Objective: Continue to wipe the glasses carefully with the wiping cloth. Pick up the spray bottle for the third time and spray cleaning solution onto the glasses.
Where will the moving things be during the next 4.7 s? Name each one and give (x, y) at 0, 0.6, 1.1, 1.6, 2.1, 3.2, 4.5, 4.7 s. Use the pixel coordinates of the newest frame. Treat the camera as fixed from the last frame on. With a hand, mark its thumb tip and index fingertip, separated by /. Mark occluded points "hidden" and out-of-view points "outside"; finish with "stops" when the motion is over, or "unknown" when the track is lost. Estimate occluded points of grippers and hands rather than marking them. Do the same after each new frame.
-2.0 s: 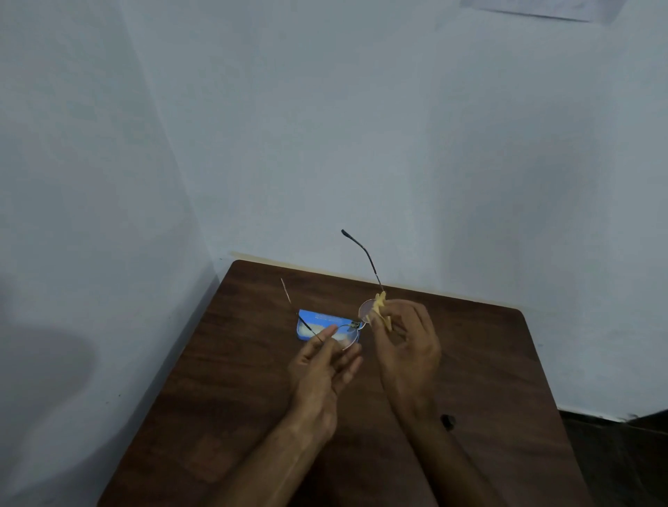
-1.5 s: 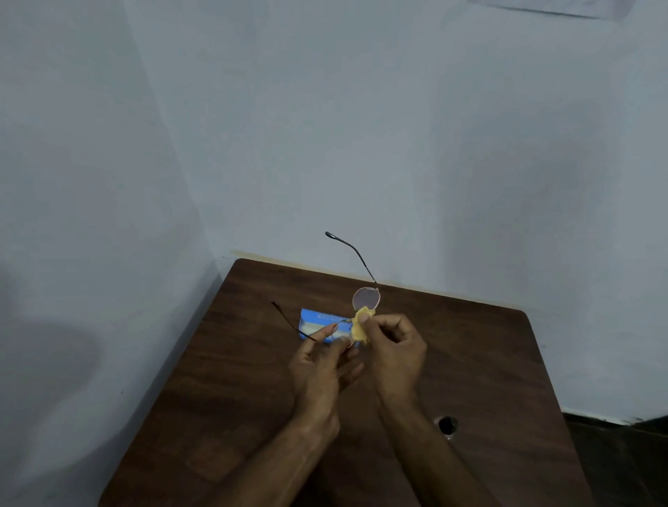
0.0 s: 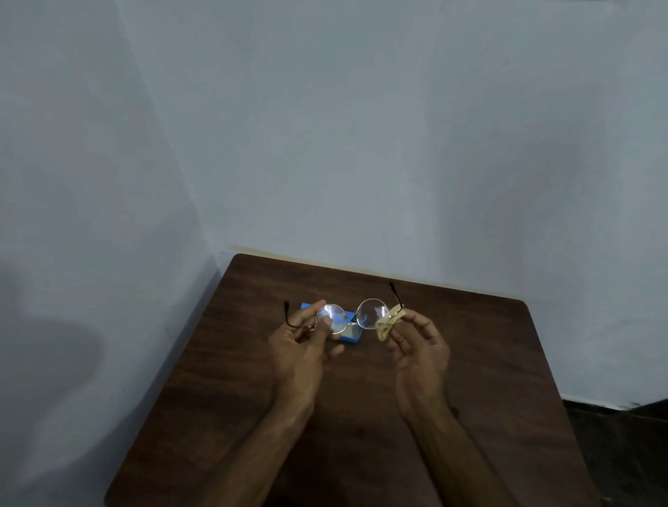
round wire-frame glasses: (352, 319) (348, 321) (354, 329) (360, 334) (342, 326) (344, 342) (358, 353) (358, 350)
yellow wiping cloth: (389, 322) (354, 336) (334, 334) (336, 331) (375, 322) (367, 408) (386, 427) (386, 427)
clear spray bottle with black nozzle: (446, 419) (446, 419) (446, 419) (446, 419) (446, 419) (446, 419) (442, 407) (400, 409)
left hand: (328, 320)/(325, 304) (321, 328)/(317, 305) (325, 331)/(319, 323) (331, 338)/(326, 326) (315, 335)/(309, 325) (316, 346)/(311, 339) (329, 355)/(325, 346) (329, 353)/(326, 347)
right hand: (395, 324)/(399, 312) (358, 343)/(360, 325) (333, 337)/(320, 332) (331, 338)/(324, 331) (367, 331)/(366, 312) (377, 408)/(371, 405) (403, 395)/(418, 380) (377, 378)/(377, 372)

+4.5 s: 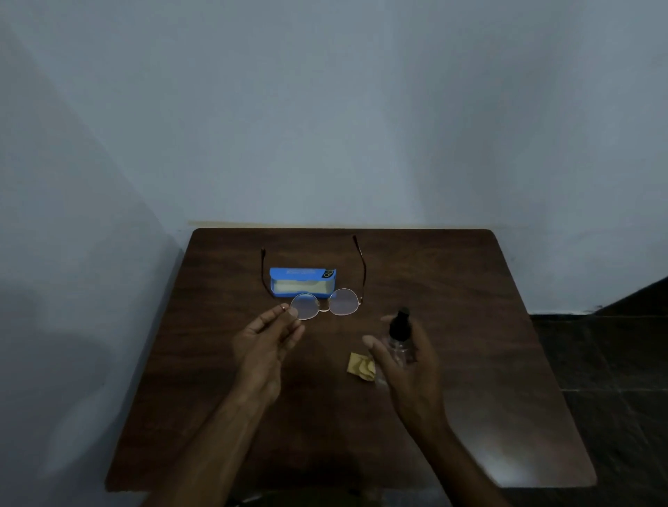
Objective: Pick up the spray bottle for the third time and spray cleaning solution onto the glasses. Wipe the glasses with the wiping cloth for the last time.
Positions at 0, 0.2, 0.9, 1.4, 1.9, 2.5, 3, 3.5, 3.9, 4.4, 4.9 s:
round wire-frame glasses: (325, 306) (323, 304) (305, 308) (307, 316) (299, 316) (295, 318) (289, 318) (304, 318) (308, 322) (307, 324) (291, 327)
clear spray bottle with black nozzle: (401, 343) (355, 352) hidden hidden (294, 363) (348, 356) (346, 357) (401, 335) (402, 341) (395, 339) (395, 339)
left hand: (294, 314)/(290, 306) (294, 312)/(291, 306) (274, 324)/(269, 318) (269, 341)/(274, 330) (274, 335)/(268, 328) (265, 329)/(259, 324) (260, 329)/(254, 324) (275, 328)/(269, 322) (278, 328)/(272, 321) (278, 329)/(273, 322) (259, 330)/(255, 325)
right hand: (368, 338)/(382, 321) (336, 327)/(339, 322) unknown

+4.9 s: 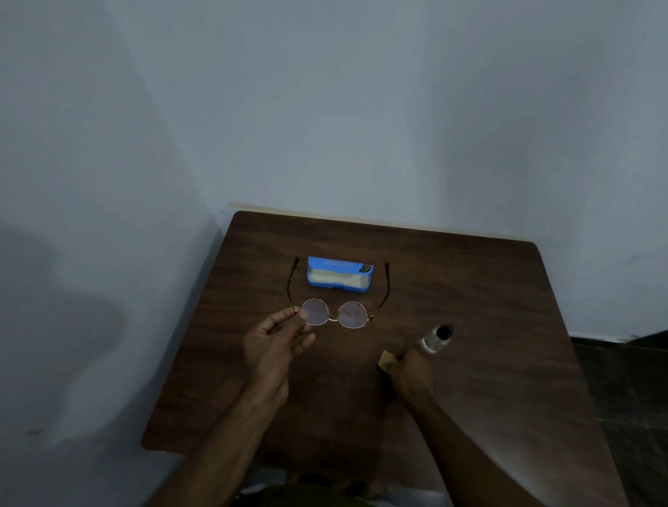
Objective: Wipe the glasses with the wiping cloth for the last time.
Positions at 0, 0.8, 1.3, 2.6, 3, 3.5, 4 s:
round wire-frame glasses: (334, 316) (322, 316) (317, 324) (320, 331) (313, 329) (314, 331) (312, 336)
yellow wiping cloth: (388, 363) (358, 320) (349, 318) (375, 317) (354, 320) (353, 324) (366, 308)
left hand: (304, 315)/(300, 310) (294, 319)/(288, 311) (289, 322)/(285, 313) (321, 336)/(322, 336) (313, 335)/(316, 332) (313, 336)/(316, 334) (312, 341)/(315, 340)
right hand: (390, 364)/(396, 363) (366, 324)/(371, 320) (362, 325)/(374, 309) (387, 311)/(435, 281) (367, 319)/(408, 288) (364, 325)/(409, 294) (382, 298)/(432, 271)

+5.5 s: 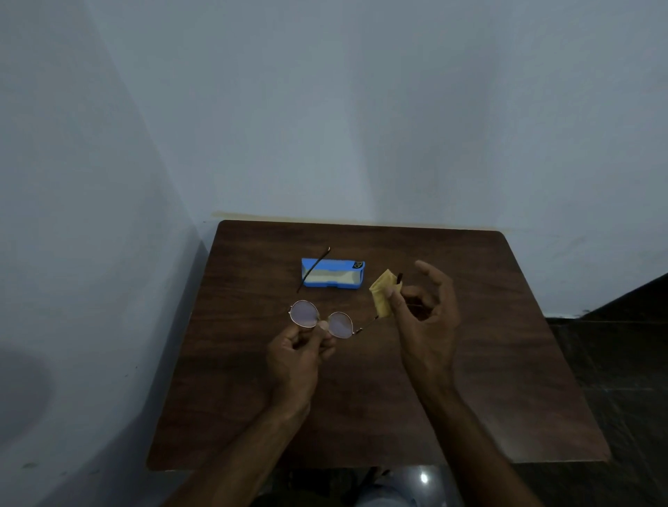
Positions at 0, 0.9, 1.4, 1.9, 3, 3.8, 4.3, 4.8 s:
round wire-frame glasses: (323, 322) (320, 315) (330, 321) (340, 326) (342, 329) (352, 324) (345, 331) (337, 328)
yellow wiping cloth: (384, 292) (374, 323) (308, 320) (316, 271) (314, 290) (310, 319) (331, 272) (347, 261)
right hand: (387, 292)/(418, 263) (377, 330)/(385, 317) (304, 319)/(315, 311) (315, 274)/(346, 250) (317, 290)/(359, 252) (308, 324)/(337, 270) (336, 266)/(378, 236) (351, 262)/(384, 230)

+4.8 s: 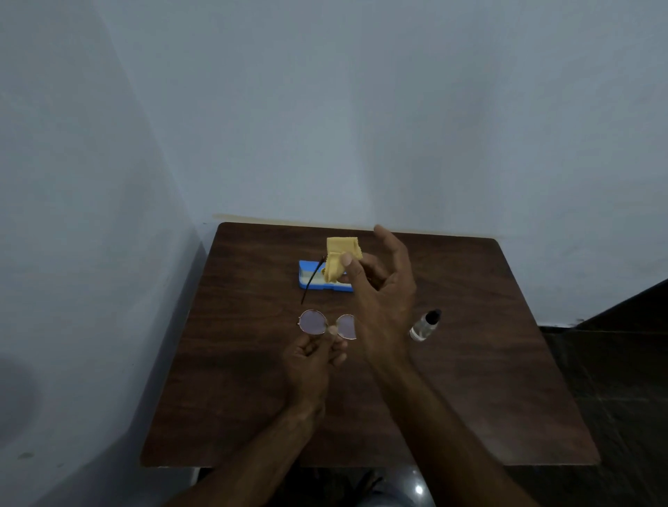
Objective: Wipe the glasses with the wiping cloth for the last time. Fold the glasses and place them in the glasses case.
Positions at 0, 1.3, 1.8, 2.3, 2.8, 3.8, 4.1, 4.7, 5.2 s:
round wire-frame glasses: (332, 326) (329, 324) (341, 317) (342, 309) (345, 303) (336, 298) (333, 298) (348, 270) (353, 276)
yellow wiping cloth: (341, 258) (387, 379) stops
left hand: (334, 334)/(337, 334) (331, 329)/(333, 329) (346, 324)/(346, 321) (347, 316)/(346, 316) (347, 311)/(350, 312) (340, 304)/(342, 306) (337, 303)/(341, 308) (302, 280)/(302, 273) (310, 278)/(313, 269)
right hand: (346, 259)/(378, 230) (393, 327)/(392, 315) (361, 318)/(355, 302) (366, 305)/(359, 283) (379, 264)/(364, 232) (377, 313)/(372, 292) (367, 314)/(363, 299) (368, 276)/(369, 273) (372, 281)/(372, 281)

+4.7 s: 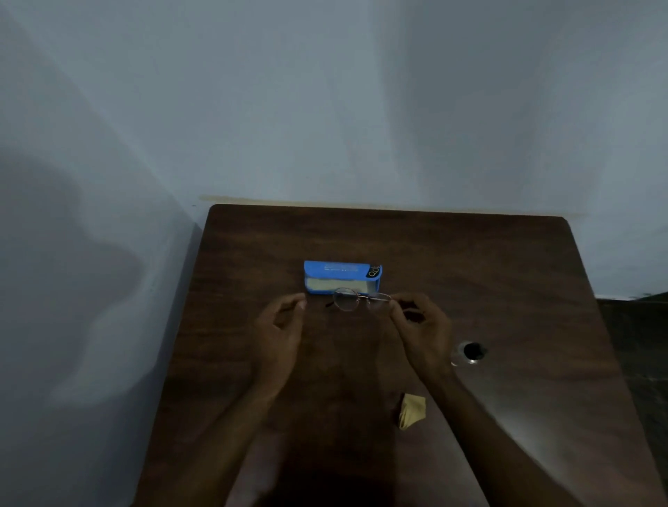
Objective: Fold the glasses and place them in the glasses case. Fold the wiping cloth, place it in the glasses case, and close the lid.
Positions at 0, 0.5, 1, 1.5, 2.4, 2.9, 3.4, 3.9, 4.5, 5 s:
round wire-frame glasses: (362, 300) (370, 296) (369, 291) (372, 282) (354, 282) (342, 291) stops
yellow wiping cloth: (411, 410) (411, 410) (411, 410) (411, 410) (411, 410) (411, 410) (411, 410) (411, 410) (406, 412) (390, 378)
left hand: (303, 307)/(303, 296) (317, 288)/(321, 276) (323, 283)/(322, 275) (337, 280)/(331, 252) (340, 299)/(330, 262) (341, 301)/(328, 268) (333, 312)/(322, 282) (330, 317)/(321, 288) (354, 380)/(352, 360) (388, 388)/(392, 387)
right hand: (390, 303)/(391, 298) (395, 297)/(396, 297) (394, 290)/(393, 289) (398, 286)/(396, 284) (379, 279)/(376, 281) (365, 289)/(367, 288) (368, 294)/(368, 283) (377, 331)/(380, 322) (407, 408)/(411, 396) (395, 401)/(408, 377)

